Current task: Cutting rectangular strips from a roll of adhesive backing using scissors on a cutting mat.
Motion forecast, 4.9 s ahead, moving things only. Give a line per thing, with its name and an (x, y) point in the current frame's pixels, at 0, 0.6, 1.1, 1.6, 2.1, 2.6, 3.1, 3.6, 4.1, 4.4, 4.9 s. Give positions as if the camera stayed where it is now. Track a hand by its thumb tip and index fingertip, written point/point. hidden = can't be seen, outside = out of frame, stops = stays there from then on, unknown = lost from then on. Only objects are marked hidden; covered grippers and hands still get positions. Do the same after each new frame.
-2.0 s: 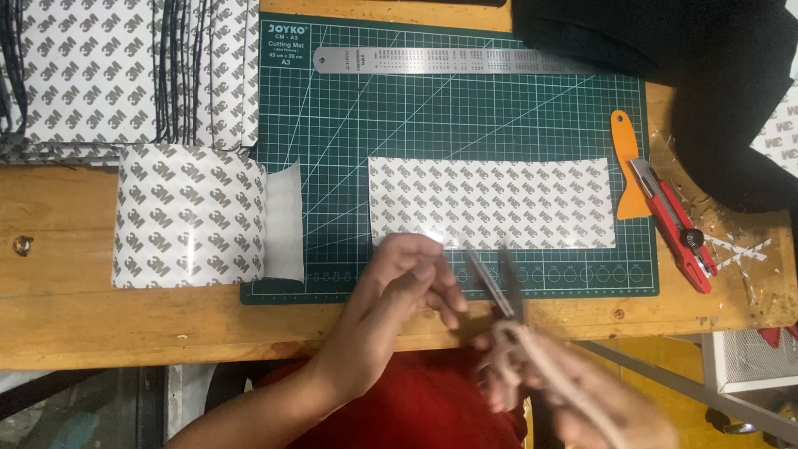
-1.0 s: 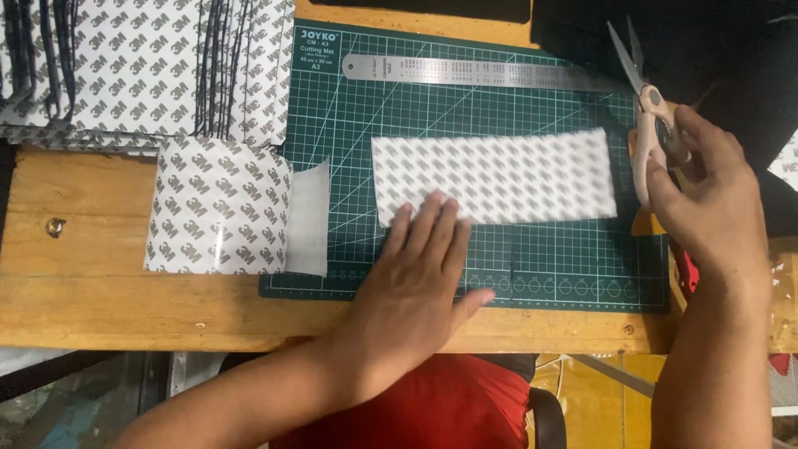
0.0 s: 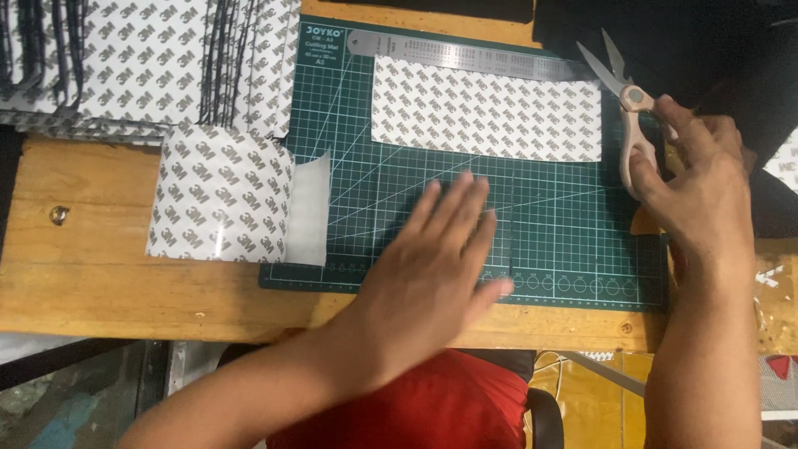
beige-handled scissors: (637, 105) (619, 118) (623, 117) (610, 120) stops
roll of 3M adhesive tape: (221, 195) (221, 195) (221, 195) (223, 198) (225, 195) (207, 196) (215, 199) (213, 197) (198, 197) stops
left hand: (508, 285)/(492, 205) (434, 384)/(431, 341) (196, 393)/(213, 408) (232, 252)/(209, 217) (260, 246)/(220, 215) (167, 242)/(174, 212) (163, 244)/(160, 205) (155, 245)/(161, 205) (192, 254)/(122, 204) (208, 267)/(117, 208) (172, 264)/(115, 209)
right hand: (641, 158)/(659, 103) (641, 165)/(647, 116) (646, 154)/(647, 121) (377, 239)/(383, 247) (370, 224)/(378, 235) (404, 234)/(405, 243) (482, 246)/(481, 254) (533, 234)/(536, 251) (551, 239)/(555, 253) (568, 248)/(571, 261) (587, 251)/(588, 263)

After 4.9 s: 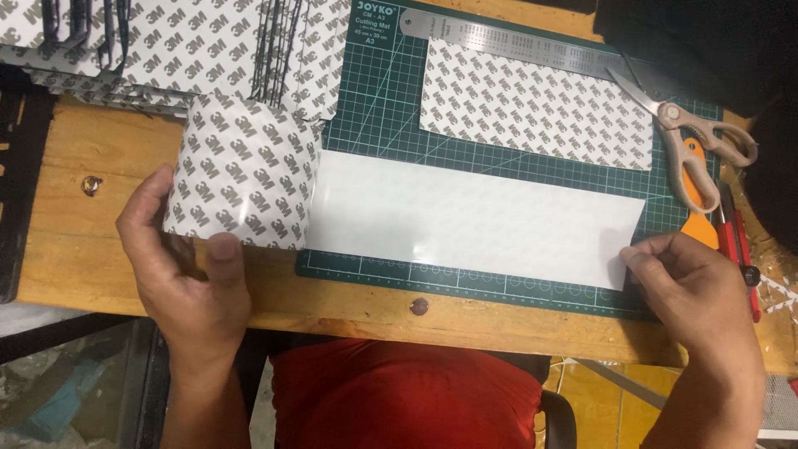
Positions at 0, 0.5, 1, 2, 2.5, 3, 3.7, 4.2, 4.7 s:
left hand: (222, 240)/(159, 177) (222, 240)/(171, 180) (216, 252)/(165, 175) (221, 241)/(152, 174) (202, 232)/(146, 176) (205, 233)/(147, 174) (214, 243)/(148, 176) (217, 244)/(154, 179) (225, 242)/(155, 177)
right hand: (631, 255)/(631, 267) (634, 257)/(631, 268) (641, 256)/(641, 269) (653, 259)/(656, 269) (675, 261)/(681, 256) (702, 252)/(700, 260) (706, 246)/(697, 259) stops

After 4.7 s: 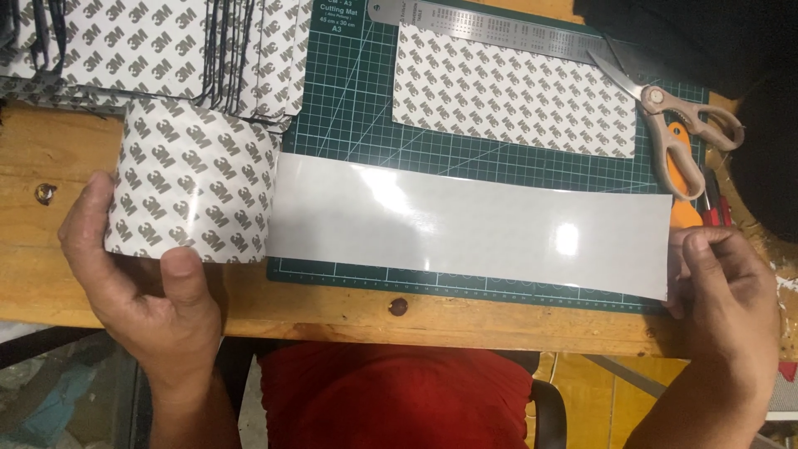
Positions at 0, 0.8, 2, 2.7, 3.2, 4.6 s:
roll of 3M adhesive tape: (193, 182) (199, 181) (205, 179) (221, 180) (233, 185) (233, 185)
rectangular 3M-printed strip: (514, 92) (514, 92) (514, 92) (515, 90) (555, 79) (636, 81)
left hand: (176, 253)/(96, 186) (189, 249)/(106, 183) (188, 262)/(87, 180) (199, 256)/(109, 177) (185, 277)/(53, 195) (613, 188)/(614, 151)
right hand: (693, 234)/(678, 242) (692, 242)/(674, 249) (723, 196)/(725, 199) (631, 123)/(649, 102) (719, 81)/(745, 37) (624, 203)/(651, 162)

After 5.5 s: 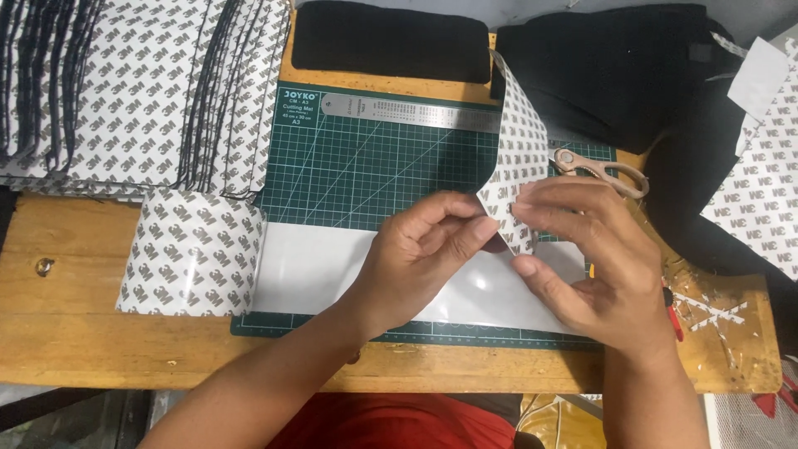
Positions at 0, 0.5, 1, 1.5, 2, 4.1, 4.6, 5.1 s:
rectangular 3M-printed strip: (516, 162) (505, 148) (488, 148) (485, 146) (480, 145) (448, 147) stops
white backing paper strip: hidden hidden hidden hidden (516, 210) hidden hidden (611, 43)
left hand: (488, 232)/(492, 226) (495, 242)/(497, 231) (494, 240)/(492, 235) (494, 242)/(492, 238) (488, 241)/(484, 237) (369, 161)/(363, 152) (372, 165)/(367, 157) (373, 171)/(369, 166)
right hand: (516, 253)/(520, 214) (508, 248)/(519, 220) (510, 242)/(514, 226) (511, 237)/(513, 229) (542, 217)/(540, 217) unknown

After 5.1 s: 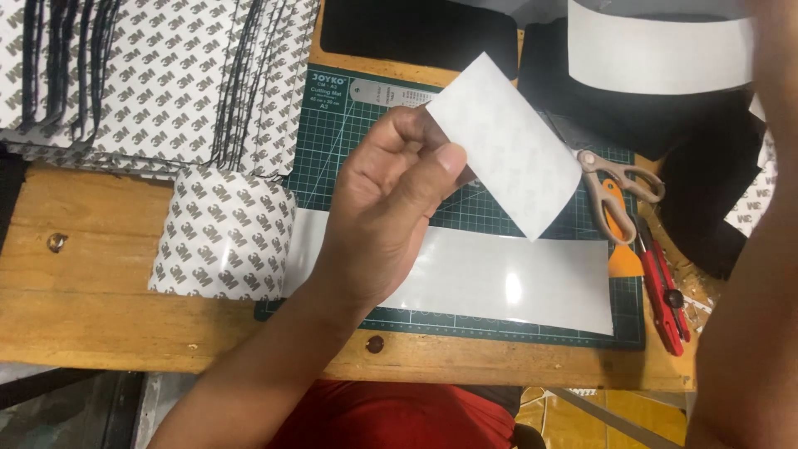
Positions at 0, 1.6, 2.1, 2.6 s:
rectangular 3M-printed strip: (505, 145) hidden (595, 103) (573, 202)
white backing paper strip: (661, 50) (577, 24) stops
left hand: (453, 160)/(447, 155) (419, 192)/(410, 168) (431, 183)/(435, 162) (381, 235)/(387, 241)

